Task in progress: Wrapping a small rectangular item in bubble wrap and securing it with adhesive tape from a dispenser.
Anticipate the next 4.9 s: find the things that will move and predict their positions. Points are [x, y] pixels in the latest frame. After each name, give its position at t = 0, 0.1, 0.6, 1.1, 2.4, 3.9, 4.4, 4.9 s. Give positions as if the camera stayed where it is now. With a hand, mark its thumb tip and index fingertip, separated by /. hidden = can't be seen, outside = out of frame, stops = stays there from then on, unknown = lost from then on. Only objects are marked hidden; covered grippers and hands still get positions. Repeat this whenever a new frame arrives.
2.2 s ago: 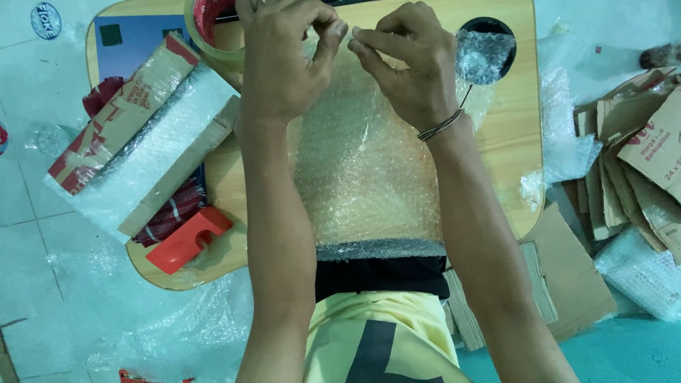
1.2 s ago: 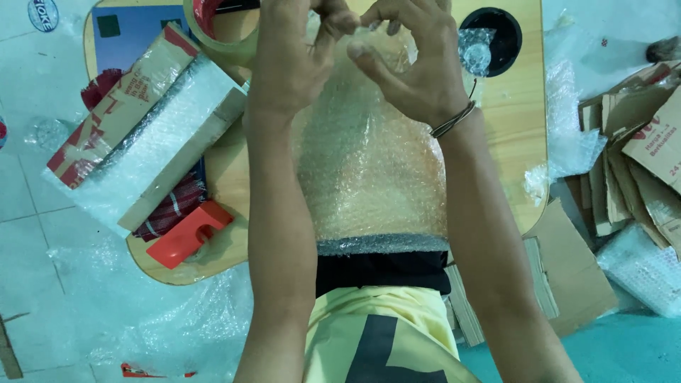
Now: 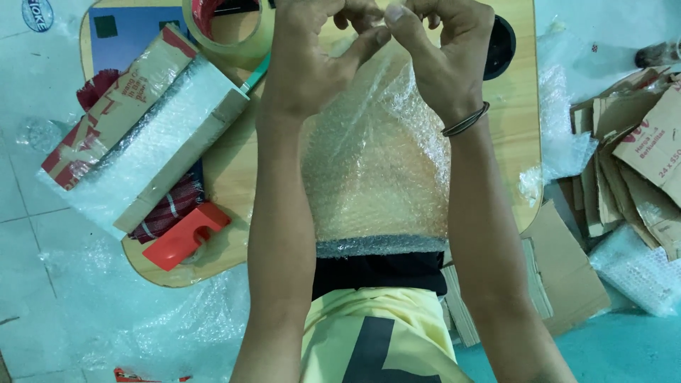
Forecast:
clear bubble wrap sheet: [370, 146] [371, 146] [373, 144] [374, 144] [380, 151] stops
left hand: [395, 32]/[379, 25] [396, 30]/[383, 24] [401, 35]/[400, 22] [405, 35]/[382, 6] [396, 46]/[387, 36] [400, 60]/[399, 53] [390, 49]/[391, 52] [395, 50]/[394, 52]
right hand: [395, 11]/[394, 22] [397, 12]/[394, 21] outside/[413, 1] outside [395, 31]/[418, 15] unknown

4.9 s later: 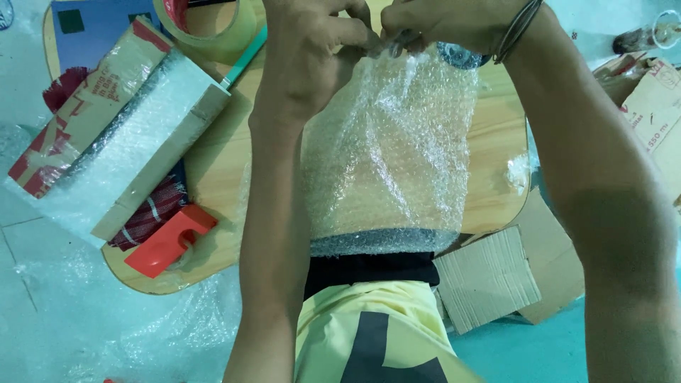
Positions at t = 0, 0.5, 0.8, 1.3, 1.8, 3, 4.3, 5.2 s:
clear bubble wrap sheet: [373, 147] [373, 148] [370, 146] [366, 151] [375, 164] [372, 158] stops
left hand: [379, 42]/[379, 44] [379, 45]/[385, 43] [373, 47]/[375, 42] [368, 43]/[364, 33] [380, 72]/[368, 54] [384, 85]/[360, 54] [379, 63]/[350, 43] [386, 91]/[363, 61]
right hand: [381, 35]/[382, 41] [382, 15]/[384, 37] [396, 0]/[385, 24] [375, 49]/[365, 32] [386, 90]/[371, 76] [382, 56]/[382, 50] [362, 71]/[372, 47] [441, 74]/[394, 51]

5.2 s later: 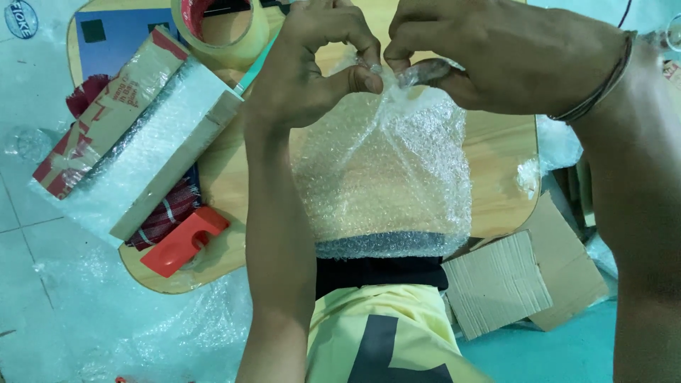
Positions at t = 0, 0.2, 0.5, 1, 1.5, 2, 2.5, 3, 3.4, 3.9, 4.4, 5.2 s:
left hand: [394, 98]/[372, 69] [388, 88]/[367, 66] [382, 71]/[356, 59] [387, 80]/[364, 65] [378, 72]/[356, 62] [380, 60]/[356, 40] [379, 62]/[359, 45] [379, 68]/[359, 52] [378, 75]/[363, 59] [387, 69]/[363, 59] [379, 57]/[362, 47] [383, 66]/[361, 47]
right hand: [448, 82]/[403, 58] [424, 80]/[393, 56] [379, 83]/[378, 55] [396, 61]/[389, 57] [420, 49]/[411, 44] [376, 64]/[373, 44] [368, 73]/[381, 53] [378, 62]/[386, 52] [415, 67]/[385, 54] [410, 54]/[398, 50] [395, 52]/[374, 28] [365, 65]/[373, 46]

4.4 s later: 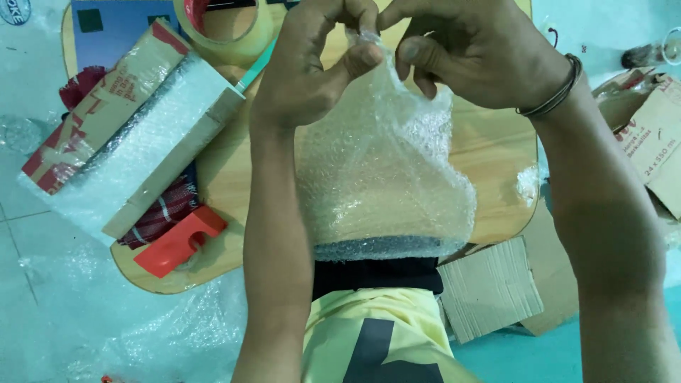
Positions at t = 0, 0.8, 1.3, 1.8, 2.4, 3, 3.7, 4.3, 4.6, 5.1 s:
clear bubble wrap sheet: [372, 157] [372, 160] [372, 156] [387, 160] [397, 170] [393, 170] [385, 174] [388, 174] [389, 178] [389, 181]
left hand: [390, 56]/[373, 45] [394, 64]/[372, 45] [384, 50]/[367, 33] [405, 22]/outside [394, 85]/[395, 84] [378, 78]/[368, 92] [374, 95]/[369, 94] [374, 118]/[383, 103] [369, 116]/[367, 118] [379, 143]/[378, 111]
right hand: [405, 50]/[385, 26] [374, 63]/[383, 44] [380, 83]/[397, 58] [399, 59]/[409, 59] [389, 90]/[403, 94] [381, 98]/[388, 103] [376, 104]/[394, 107] [386, 118]/[385, 124] [387, 120]/[380, 129] [380, 131]/[381, 136]

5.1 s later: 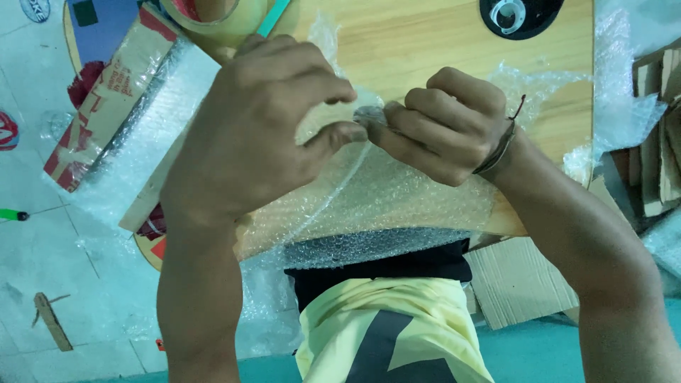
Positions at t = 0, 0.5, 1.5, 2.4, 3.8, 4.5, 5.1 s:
left hand: [360, 136]/[352, 99] [335, 116]/[334, 116] [351, 118]/[355, 107] [301, 52]/[300, 57] [341, 67]/[339, 80] [312, 29]/[309, 61] [348, 83]/[349, 77]
right hand: [372, 115]/[373, 122] [369, 115]/[360, 125] [373, 108]/[368, 121] [364, 100]/[358, 106] [359, 93]/[386, 23] [375, 74]/[379, 85] [381, 66]/[396, 96]

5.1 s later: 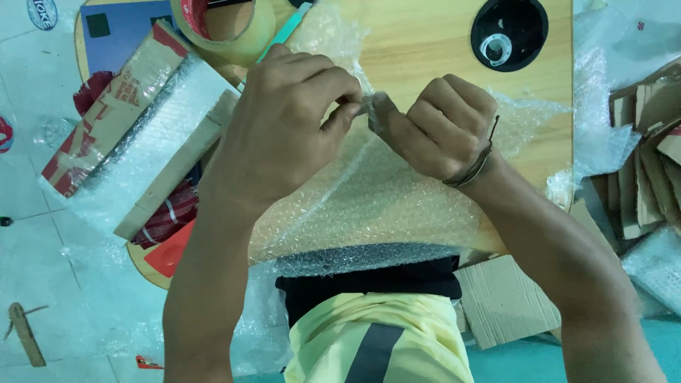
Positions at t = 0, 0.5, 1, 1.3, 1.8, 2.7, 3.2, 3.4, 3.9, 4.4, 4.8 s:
clear bubble wrap sheet: [375, 181] [377, 181] [383, 174] [381, 166] [388, 160] [372, 145] [369, 172] [376, 168] [397, 173] stops
left hand: [352, 104]/[353, 98] [358, 96]/[358, 97] [322, 82]/[328, 71] [311, 57]/[306, 57] [402, 61]/[414, 61] [568, 219]/[559, 229] [345, 109]/[346, 101] [330, 149]/[327, 121] [352, 174]/[348, 151] [315, 90]/[317, 66] [325, 47]/[319, 53]
right hand: [381, 90]/[394, 117] [375, 92]/[389, 112] [381, 86]/[393, 107] [380, 64]/[392, 68] [382, 57]/[392, 3] [341, 45]/[351, 3] [344, 65]/[362, 44] [343, 76]/[368, 74] [342, 81]/[356, 61] [345, 64]/[349, 60] [354, 79]/[345, 74]

